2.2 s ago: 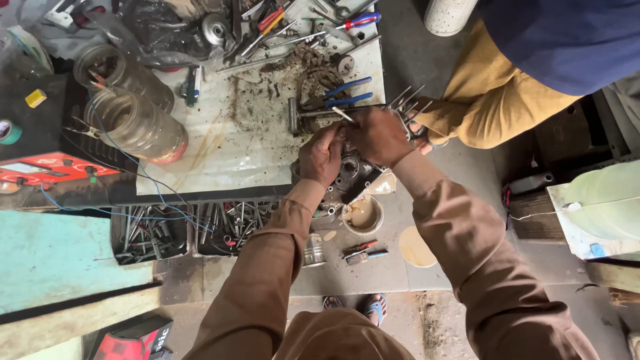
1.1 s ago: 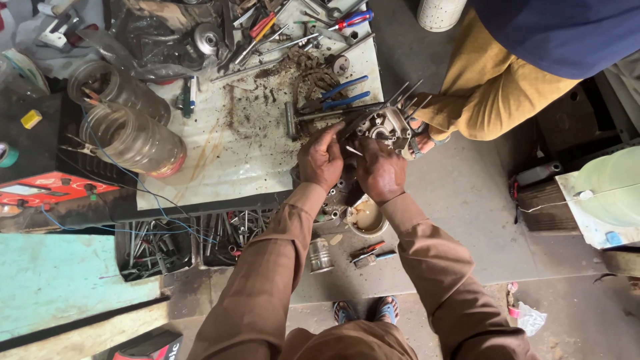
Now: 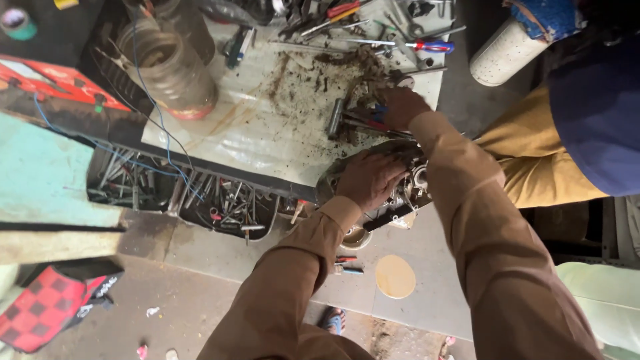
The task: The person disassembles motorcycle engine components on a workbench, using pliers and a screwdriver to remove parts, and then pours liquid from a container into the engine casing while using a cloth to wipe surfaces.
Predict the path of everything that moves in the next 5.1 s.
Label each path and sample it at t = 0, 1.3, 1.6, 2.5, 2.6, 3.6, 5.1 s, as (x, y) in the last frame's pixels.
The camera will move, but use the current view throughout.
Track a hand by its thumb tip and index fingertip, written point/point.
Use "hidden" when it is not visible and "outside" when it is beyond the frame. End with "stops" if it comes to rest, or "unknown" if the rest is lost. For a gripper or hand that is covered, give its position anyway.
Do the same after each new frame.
blue-handled pliers: (380, 108) (483, 191) (442, 204) (450, 207) (418, 205) (460, 221) (426, 205)
metal engine casing: (385, 185) (400, 188) stops
left hand: (401, 175)/(406, 165) (405, 167)/(418, 147) (399, 170)/(411, 151) (386, 170)/(402, 151) (391, 168)/(403, 151) (385, 172)/(404, 148) (383, 171)/(399, 150)
right hand: (385, 115)/(377, 93) (470, 224)/(465, 209) (428, 238)/(469, 203) (416, 227)/(455, 197) (408, 234)/(439, 200) (434, 235)/(457, 226) (418, 231)/(434, 207)

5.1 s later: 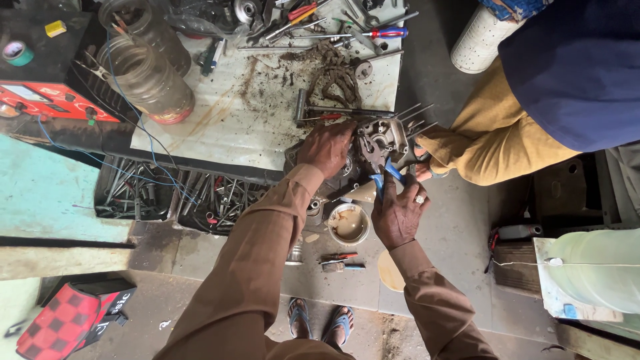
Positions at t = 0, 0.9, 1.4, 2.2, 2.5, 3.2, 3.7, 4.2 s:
blue-handled pliers: (382, 168) (385, 165) (388, 160) (389, 150) (390, 143) (387, 156) (391, 154) (381, 155)
metal engine casing: (355, 158) (350, 158) (351, 156) (350, 151) (351, 148) (358, 149) (357, 150) (354, 140)
left hand: (342, 143)/(354, 122) (345, 146)/(354, 122) (349, 149)/(352, 121) (351, 146)/(346, 118) (352, 141)/(346, 114) (353, 130)/(367, 104) (353, 128)/(364, 105) (352, 118)/(363, 100)
right hand: (380, 195)/(390, 169) (388, 193)/(401, 151) (395, 184)/(402, 142) (399, 171)/(403, 132) (402, 164)/(404, 124) (390, 186)/(408, 145) (371, 184)/(399, 141) (362, 181)/(388, 139)

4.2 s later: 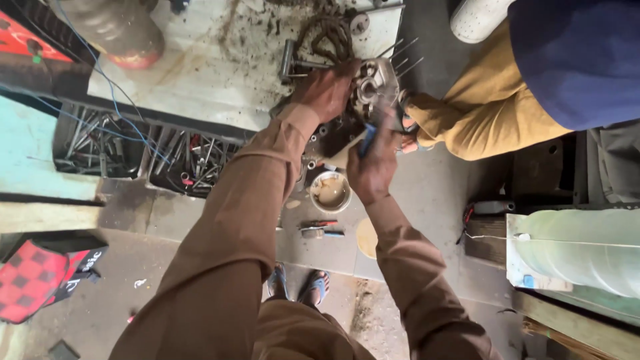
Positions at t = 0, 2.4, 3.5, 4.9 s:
blue-handled pliers: (372, 128) (259, 71) stops
T-handle wrench with yellow sleeve: hidden hidden (400, 298) (403, 165)
metal engine casing: (345, 110) (336, 110) (357, 127) (349, 132)
left hand: (344, 86)/(357, 66) (363, 101)/(356, 72) (358, 93)/(356, 73) (357, 95)/(353, 95)

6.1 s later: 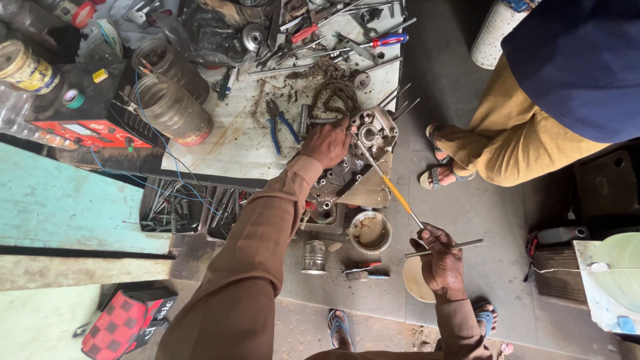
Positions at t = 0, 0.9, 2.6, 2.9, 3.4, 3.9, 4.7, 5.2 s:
T-handle wrench with yellow sleeve: (397, 195) (405, 172) hidden (303, 159) (311, 181) (271, 139) (234, 109) (234, 109)
metal engine casing: (352, 160) (353, 158) (321, 162) (350, 154) (334, 160) (352, 162) (336, 166) (343, 166)
left hand: (348, 135)/(345, 116) (357, 130)/(342, 136) (350, 133)/(347, 126) (360, 130)/(345, 138) (353, 135)/(348, 106) (361, 142)/(362, 113) (343, 138)/(344, 122) (342, 140)/(343, 121)
right hand: (426, 234)/(426, 227) (479, 170)/(460, 186) unknown

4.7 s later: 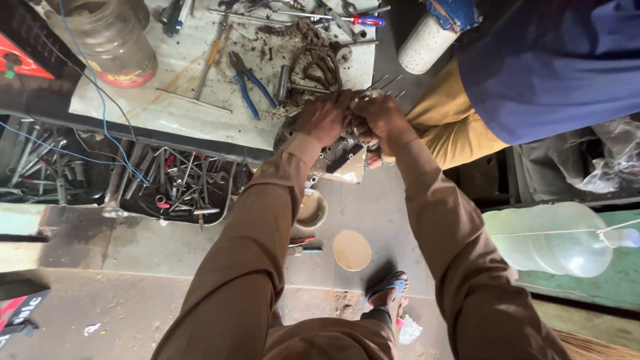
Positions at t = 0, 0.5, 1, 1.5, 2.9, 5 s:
metal engine casing: (338, 138) (344, 140) (340, 137) (339, 141) (336, 139) (336, 154)
left hand: (347, 111)/(348, 95) (349, 112)/(350, 93) (345, 114)/(351, 93) (340, 114)/(350, 92) (333, 117)/(347, 97) unknown
right hand: (354, 103)/(357, 107) (365, 123)/(366, 111) (365, 108)/(368, 113) (355, 111)/(353, 107) (363, 101)/(355, 110) (353, 139)/(360, 148)

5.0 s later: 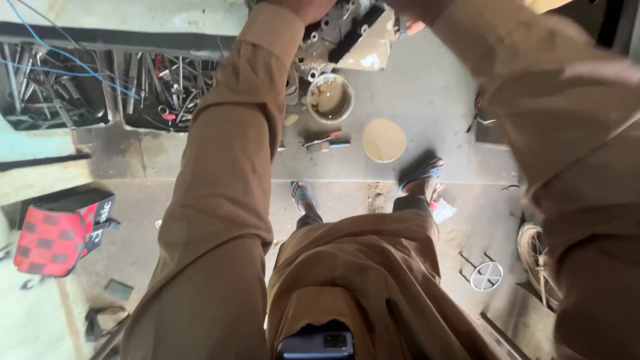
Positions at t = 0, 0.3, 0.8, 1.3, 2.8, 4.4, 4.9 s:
metal engine casing: (345, 30) (345, 29) (345, 27) (344, 24) (343, 13) hidden (345, 17)

